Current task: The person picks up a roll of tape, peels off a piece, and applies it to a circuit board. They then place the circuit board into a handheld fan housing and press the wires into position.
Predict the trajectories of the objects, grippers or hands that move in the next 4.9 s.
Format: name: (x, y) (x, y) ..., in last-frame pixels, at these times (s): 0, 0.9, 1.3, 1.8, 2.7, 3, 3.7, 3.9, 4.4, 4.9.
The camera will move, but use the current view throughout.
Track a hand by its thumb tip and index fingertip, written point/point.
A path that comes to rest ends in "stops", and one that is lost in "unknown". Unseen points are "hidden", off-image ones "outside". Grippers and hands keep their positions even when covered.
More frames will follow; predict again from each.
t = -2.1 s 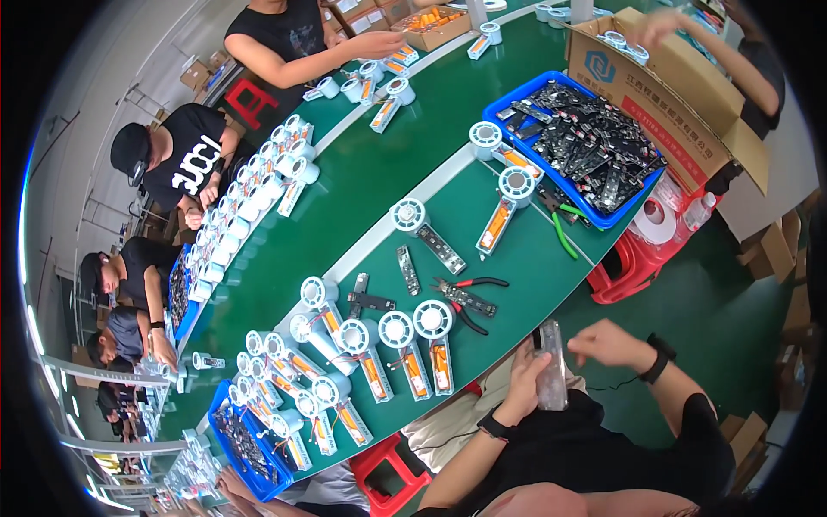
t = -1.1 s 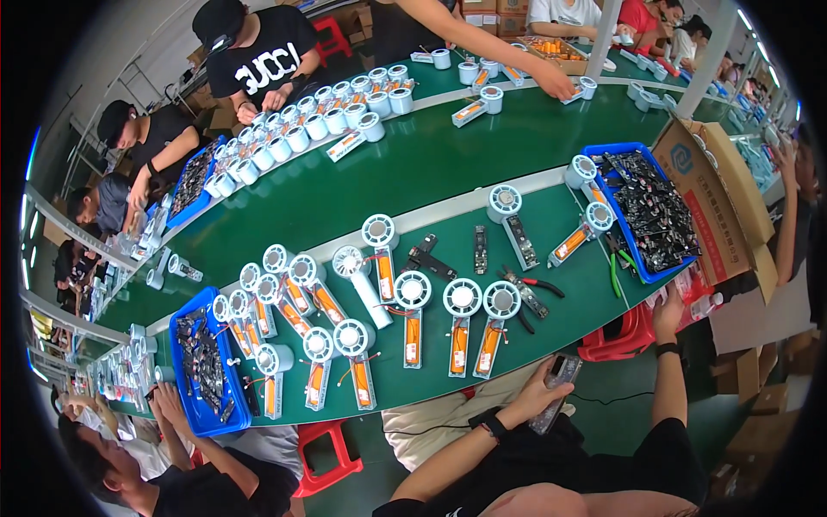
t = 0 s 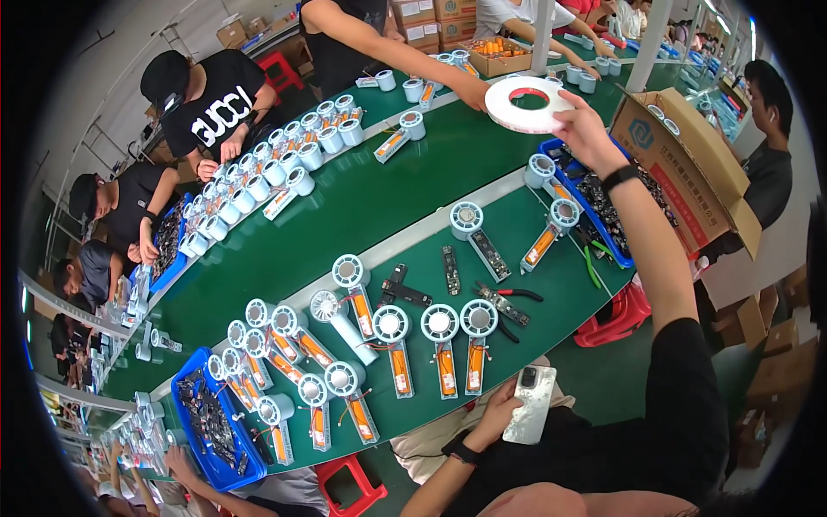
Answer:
smartphone in clear case: (530, 405) (540, 401) (555, 389) (573, 365) (651, 268) hidden hidden hidden hidden hidden
white tape roll: (527, 103) (476, 90) (341, 96) stops
light blue fan housing with orange battery: (395, 346) (395, 346) (395, 346) (395, 346) (395, 346) (395, 346) (391, 352) (402, 346) (413, 350) (421, 341)
light blue fan housing with orange battery: (526, 82) (526, 82) (526, 82) (526, 82) (526, 82) (526, 82) (526, 82) (526, 82) (436, 121) (318, 212)
left hand: (520, 400)/(525, 377) (528, 411)/(527, 396) (546, 402)/(545, 388) (565, 394)/(560, 368) (470, 407)/(476, 399) (469, 412)/(473, 407) (427, 400)/(418, 388) (428, 393)/(420, 380) (435, 391)/(426, 381) (444, 384)/(433, 375)
right hand: (554, 113)/(550, 94) (492, 90)/(507, 81) (478, 79)/(480, 75) (598, 363)/(570, 351) (652, 283)/(649, 271) (653, 292)/(654, 275) (600, 366)/(596, 364) (548, 392)/(526, 386) (405, 134)/(405, 129) (295, 226)/(290, 223)

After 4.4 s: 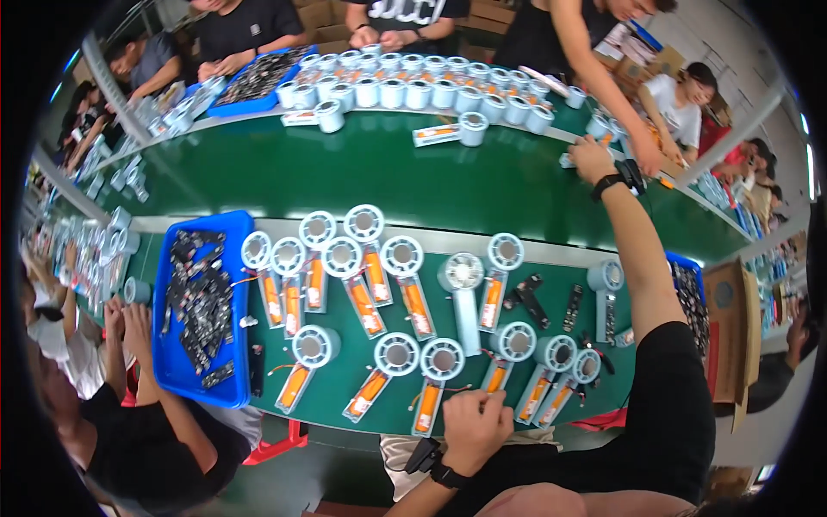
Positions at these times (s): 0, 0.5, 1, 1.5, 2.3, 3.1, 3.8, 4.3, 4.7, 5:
light blue fan housing with orange battery: (305, 366) (305, 366) (305, 366) (304, 365) (266, 376) (443, 516) (608, 189) (610, 176) (606, 175) (642, 195)
light blue fan housing with orange battery: (578, 159) (426, 161) (400, 234) (351, 396) (306, 345) (327, 379) stops
light blue fan housing with orange battery: (455, 131) (455, 131) (419, 139) (361, 256) hidden (303, 346) stops
left hand: (496, 405)/(500, 393) (511, 402)/(511, 391) (519, 404)/(516, 396) (308, 392)/(289, 384) (292, 396)/(279, 393) (447, 446)/(423, 438) (383, 429)/(373, 414) (409, 438)/(410, 428) (431, 428)/(436, 422) (417, 422)/(425, 421)
right hand: (574, 159)/(575, 154) (444, 161)/(439, 154) (423, 160)/(414, 141) (392, 359)/(369, 356) (337, 383)/(328, 378) (476, 396)/(433, 384) (602, 180)/(606, 184) (599, 154)/(606, 163) (588, 174)/(598, 163) (593, 195)/(594, 174)

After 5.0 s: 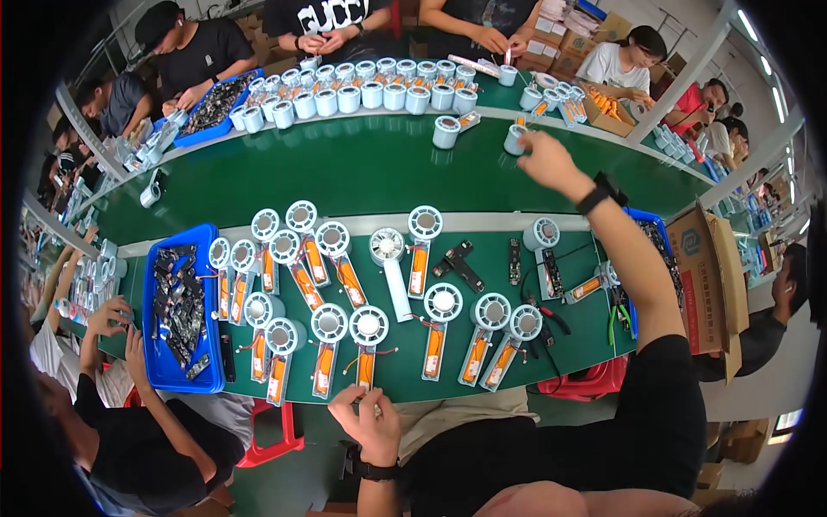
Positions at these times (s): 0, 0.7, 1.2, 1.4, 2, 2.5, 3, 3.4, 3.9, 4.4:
light blue fan housing with orange battery: (513, 344) (498, 363) (496, 364) (504, 343) (475, 352) (477, 353) (488, 341) (488, 341) (489, 342) (492, 348)
light blue fan housing with orange battery: (483, 335) (483, 335) (483, 335) (479, 331) (450, 327) stops
light blue fan housing with orange battery: (438, 327) (434, 322) (407, 343) stops
black circuit board: (465, 271) (465, 271) (465, 271) (465, 271) (465, 271) (460, 267) (490, 394) (452, 403) (464, 401) (476, 383)
left hand: (373, 397)/(377, 393) (444, 354)/(440, 338) (430, 373)/(425, 364) (485, 371)/(475, 350) (451, 377)/(447, 365) (488, 400)/(495, 390) (483, 406)/(477, 390) (458, 405)/(446, 387) (477, 399)/(463, 380) (483, 392)/(472, 369)
right hand: (523, 161)/(522, 141) (493, 341)/(493, 326) (483, 330)/(488, 306) (498, 327)/(505, 302) (462, 349)/(468, 321) (471, 281)/(475, 263) (507, 408)/(506, 391) (490, 386)/(477, 371) (488, 378)/(488, 369) (493, 376)/(494, 367)

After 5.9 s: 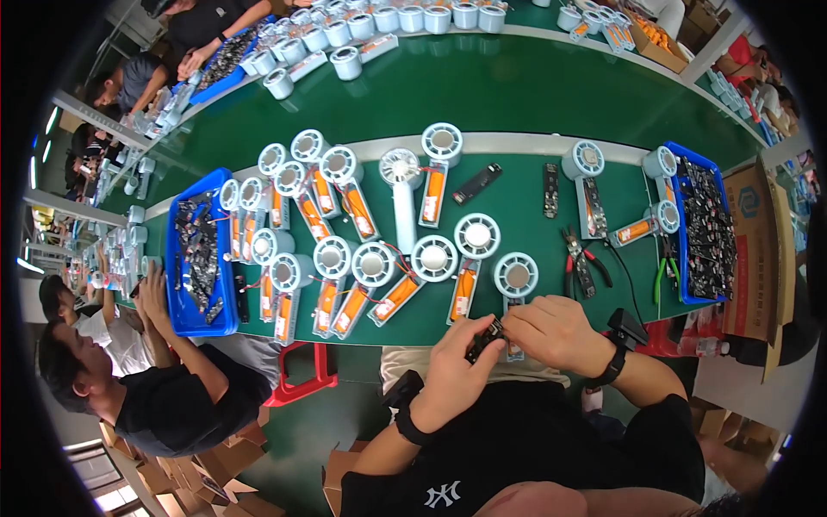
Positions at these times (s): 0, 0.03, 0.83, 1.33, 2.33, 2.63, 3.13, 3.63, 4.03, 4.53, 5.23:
black circuit board: (483, 341) (481, 336) (490, 337) (483, 340) (490, 330) (490, 323) (487, 326) (499, 327) (500, 325) (485, 338) (492, 322)
left hand: (497, 341)/(489, 316) (498, 339)/(489, 314) (509, 341)/(502, 315) (498, 343)/(488, 315) (507, 332)/(500, 304) (505, 329)/(499, 301) (501, 334)/(498, 306) (504, 334)/(502, 309) (500, 330)/(498, 308) (495, 346)/(488, 321) (498, 334)/(501, 305)
right hand: (513, 337)/(506, 318) (513, 337)/(505, 316) (524, 327)/(510, 320) (529, 313)/(526, 303) (518, 317)/(515, 311) (516, 315)/(516, 310) (517, 319)/(514, 316) (523, 327)/(520, 314) (519, 339)/(516, 316) (525, 310)/(521, 297) (513, 315)/(512, 305)

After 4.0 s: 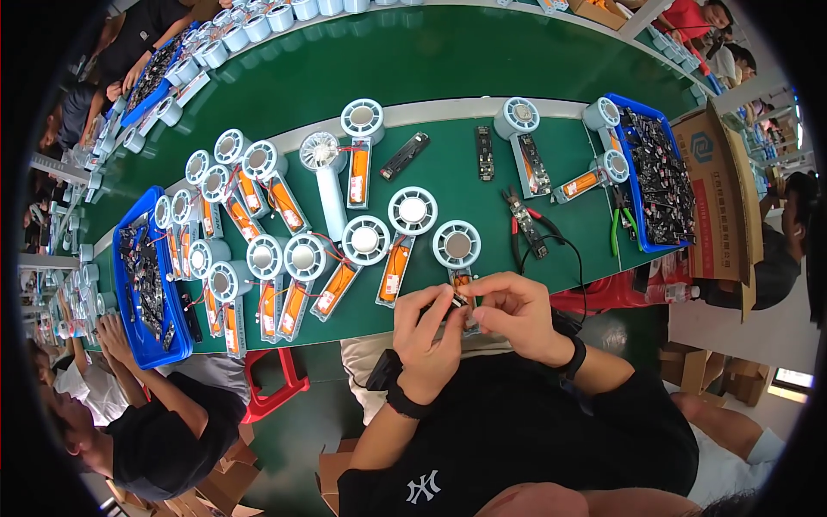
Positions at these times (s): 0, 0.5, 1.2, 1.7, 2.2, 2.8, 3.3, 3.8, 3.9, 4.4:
black circuit board: (452, 302) (439, 319) (442, 303) (436, 314) (442, 303) (435, 314) (433, 307) (429, 314) (428, 313) (431, 308)
left hand: (456, 308)/(447, 286) (453, 326)/(440, 300) (453, 312)/(451, 282) (450, 317)/(443, 285) (450, 313)/(443, 284) (447, 315)/(440, 281) (435, 317)/(432, 289) (436, 325)/(432, 297) (436, 325)/(432, 297) (447, 313)/(437, 281)
right hand: (476, 314)/(468, 291) (478, 283)/(471, 270) (466, 290)/(463, 280) (462, 291)/(461, 279) (461, 300)/(464, 294) (463, 306)/(471, 298) (460, 306)/(465, 298) (462, 305)/(454, 287) stops

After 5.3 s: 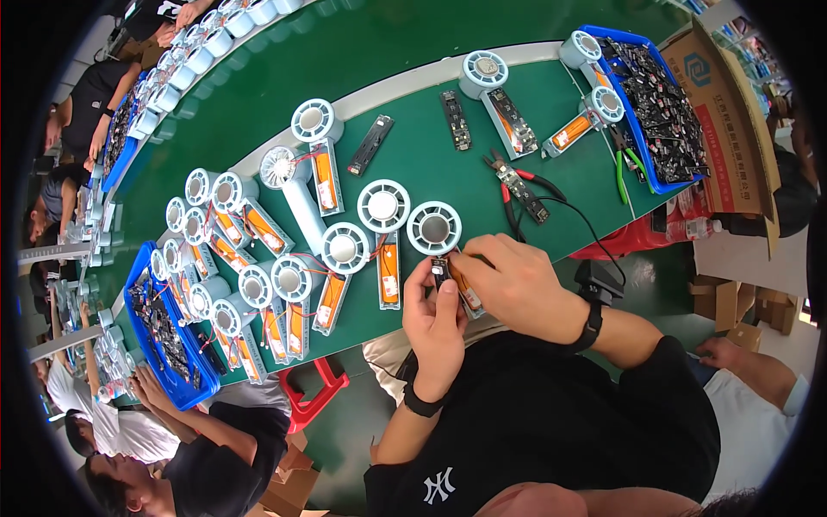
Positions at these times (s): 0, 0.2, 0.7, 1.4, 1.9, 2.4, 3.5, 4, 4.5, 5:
light blue fan housing with orange battery: (446, 253) (443, 251) (444, 255) (441, 252) (440, 252) (442, 254) (448, 251) (445, 226) (366, 32) (347, 34)
light blue fan housing with orange battery: (386, 238) (386, 238) (386, 238) (386, 238) (386, 238) (386, 238) (386, 238) (386, 238) (388, 230) (404, 244)
black circuit board: (439, 277) (439, 276) (439, 279) (438, 286) (442, 288) (448, 292) (466, 279) (458, 248) (378, 41) (362, 42)
left hand: (446, 281)/(432, 256) (448, 282)/(432, 257) (444, 279)/(429, 256) (433, 281)/(431, 259) (436, 281)/(433, 259) (438, 283)/(435, 258) (464, 273)/(448, 267) (466, 259)/(454, 264) (426, 288)/(415, 279) (438, 297)/(424, 284)
right hand: (468, 279)/(458, 257) (473, 288)/(462, 262) (468, 279)/(458, 250) (473, 281)/(460, 257) (480, 289)/(461, 253) (479, 292)/(462, 253) (473, 259)/(469, 241) (471, 271)/(492, 246) (397, 63)/(424, 53) (391, 149)/(379, 137)

